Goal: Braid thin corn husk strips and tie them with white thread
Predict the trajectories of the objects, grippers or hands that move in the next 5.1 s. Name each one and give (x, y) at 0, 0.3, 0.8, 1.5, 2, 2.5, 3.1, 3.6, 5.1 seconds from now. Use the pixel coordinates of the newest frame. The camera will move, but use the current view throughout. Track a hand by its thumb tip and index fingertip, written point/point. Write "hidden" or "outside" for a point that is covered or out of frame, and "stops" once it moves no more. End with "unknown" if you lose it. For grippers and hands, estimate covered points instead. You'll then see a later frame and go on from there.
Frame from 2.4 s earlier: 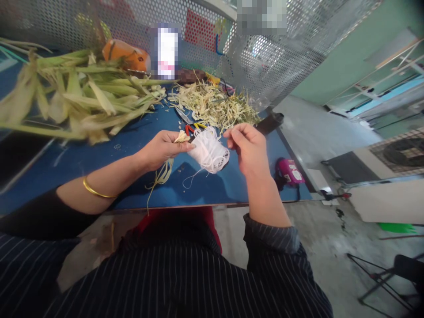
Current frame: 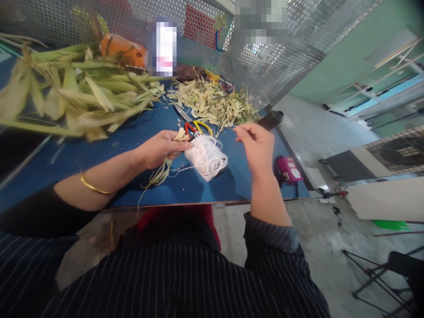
spool of white thread: (207, 157) (206, 157) (201, 156) (201, 145) (203, 137) (205, 144) (203, 151) (200, 151) (200, 152)
left hand: (192, 148)/(180, 148) (193, 147)/(180, 148) (193, 148)/(182, 149) (189, 138)/(177, 140) (191, 136)/(176, 140) (194, 146)/(181, 147) (198, 151)/(189, 152) (196, 150)/(186, 150) (195, 151)/(182, 150)
right hand: (235, 129)/(235, 130) (220, 140)/(221, 143) (201, 146)/(210, 143) (235, 139)/(236, 134) (202, 147)/(214, 131) (204, 163)/(214, 136) (197, 143)/(203, 140) (206, 135)/(208, 140) (224, 126)/(221, 134)

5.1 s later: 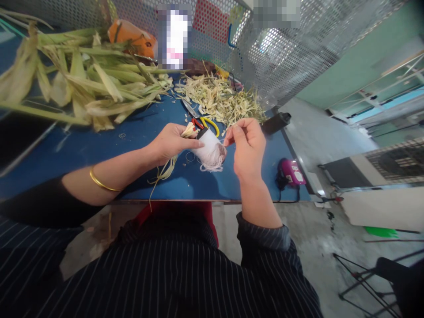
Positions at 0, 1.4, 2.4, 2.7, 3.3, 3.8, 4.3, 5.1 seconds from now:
spool of white thread: (210, 149) (210, 137) (236, 137) (235, 131) (211, 134) (215, 129) (215, 132) (214, 135)
bundle of thin corn husk strips: (174, 154) (176, 148) (171, 143) (168, 142) (173, 152) (174, 152) (172, 146) (173, 151)
left hand: (205, 147)/(192, 146) (198, 127)/(182, 133) (191, 124)/(181, 126) (187, 118)/(178, 122) (208, 148)/(204, 142) (205, 140)/(190, 143) (205, 136)/(196, 132) (208, 147)/(201, 131)
right hand: (238, 124)/(234, 133) (210, 147)/(222, 130) (236, 138)/(245, 127) (237, 123)/(244, 128) (212, 113)/(217, 121) (242, 118)/(218, 121) (216, 138)/(224, 118) (209, 138)/(223, 126)

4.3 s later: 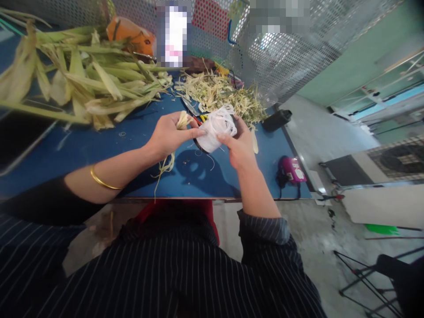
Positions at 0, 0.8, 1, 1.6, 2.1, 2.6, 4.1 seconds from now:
spool of white thread: (215, 130) (214, 133) (212, 132) (209, 132) (207, 131) (204, 126) hidden
bundle of thin corn husk strips: (172, 144) (174, 149) (173, 152) (173, 152) (173, 151) (171, 147) hidden
left hand: (205, 134)/(196, 129) (208, 145)/(201, 129) (207, 153)/(203, 131) (204, 152)/(202, 123) (204, 150)/(199, 123) (202, 143)/(197, 125) unknown
right hand: (216, 135)/(224, 115) (209, 136)/(223, 123) (206, 134)/(219, 126) (229, 134)/(230, 130) (234, 136)/(231, 140) (244, 147)/(241, 148) (206, 143)/(207, 149)

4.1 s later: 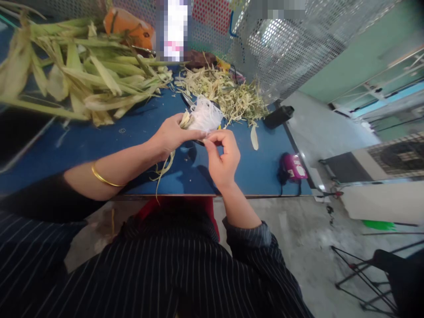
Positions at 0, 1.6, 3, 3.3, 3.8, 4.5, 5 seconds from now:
spool of white thread: hidden (209, 124) (216, 133) (222, 136) (226, 138) (221, 139) (239, 136)
bundle of thin corn husk strips: hidden hidden (176, 141) (177, 143) (176, 142) (176, 150) (178, 142)
right hand: (209, 140)/(209, 145) (225, 127)/(229, 114) (216, 146)/(229, 119) (223, 148)/(236, 121) (226, 149)/(237, 124) (223, 151)/(235, 125) (237, 144)/(251, 125)

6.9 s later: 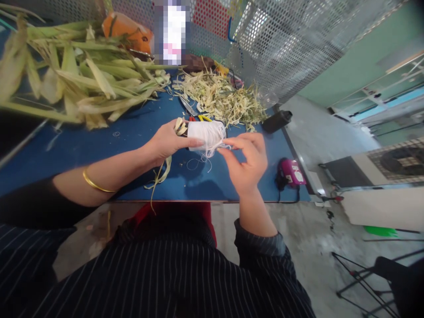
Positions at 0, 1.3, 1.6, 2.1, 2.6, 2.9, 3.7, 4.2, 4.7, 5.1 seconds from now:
spool of white thread: (205, 136) hidden (208, 132) (211, 132) (220, 136) (223, 138) (213, 143) (202, 142) (212, 147) (211, 147)
bundle of thin corn husk strips: (170, 151) hidden (172, 147) (168, 143) (164, 140) (162, 137) (165, 139) (167, 143) (168, 145) (169, 149)
right hand: (222, 149)/(223, 142) (224, 158)/(227, 157) (224, 142)/(230, 127) (214, 151)/(231, 127) (221, 154)/(240, 133) (226, 155)/(244, 136) (223, 162)/(224, 149) (211, 163)/(204, 152) (219, 165)/(214, 156) (221, 165)/(218, 154)

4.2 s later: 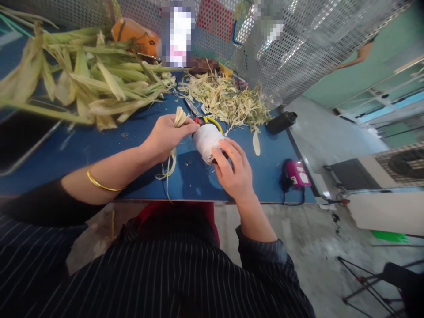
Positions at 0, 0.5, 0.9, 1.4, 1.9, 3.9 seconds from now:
spool of white thread: (208, 142) (218, 147) (217, 147) (223, 151) (242, 150) (252, 153)
left hand: (200, 127)/(194, 130) (201, 122)/(193, 130) (205, 140)/(200, 138) (203, 137)/(207, 136) (190, 121)/(189, 127) unknown
right hand: (217, 163)/(211, 152) (225, 166)/(221, 156) (226, 165)/(224, 154) (233, 168)/(241, 153) (251, 164)/(257, 142) (266, 167)/(264, 149)

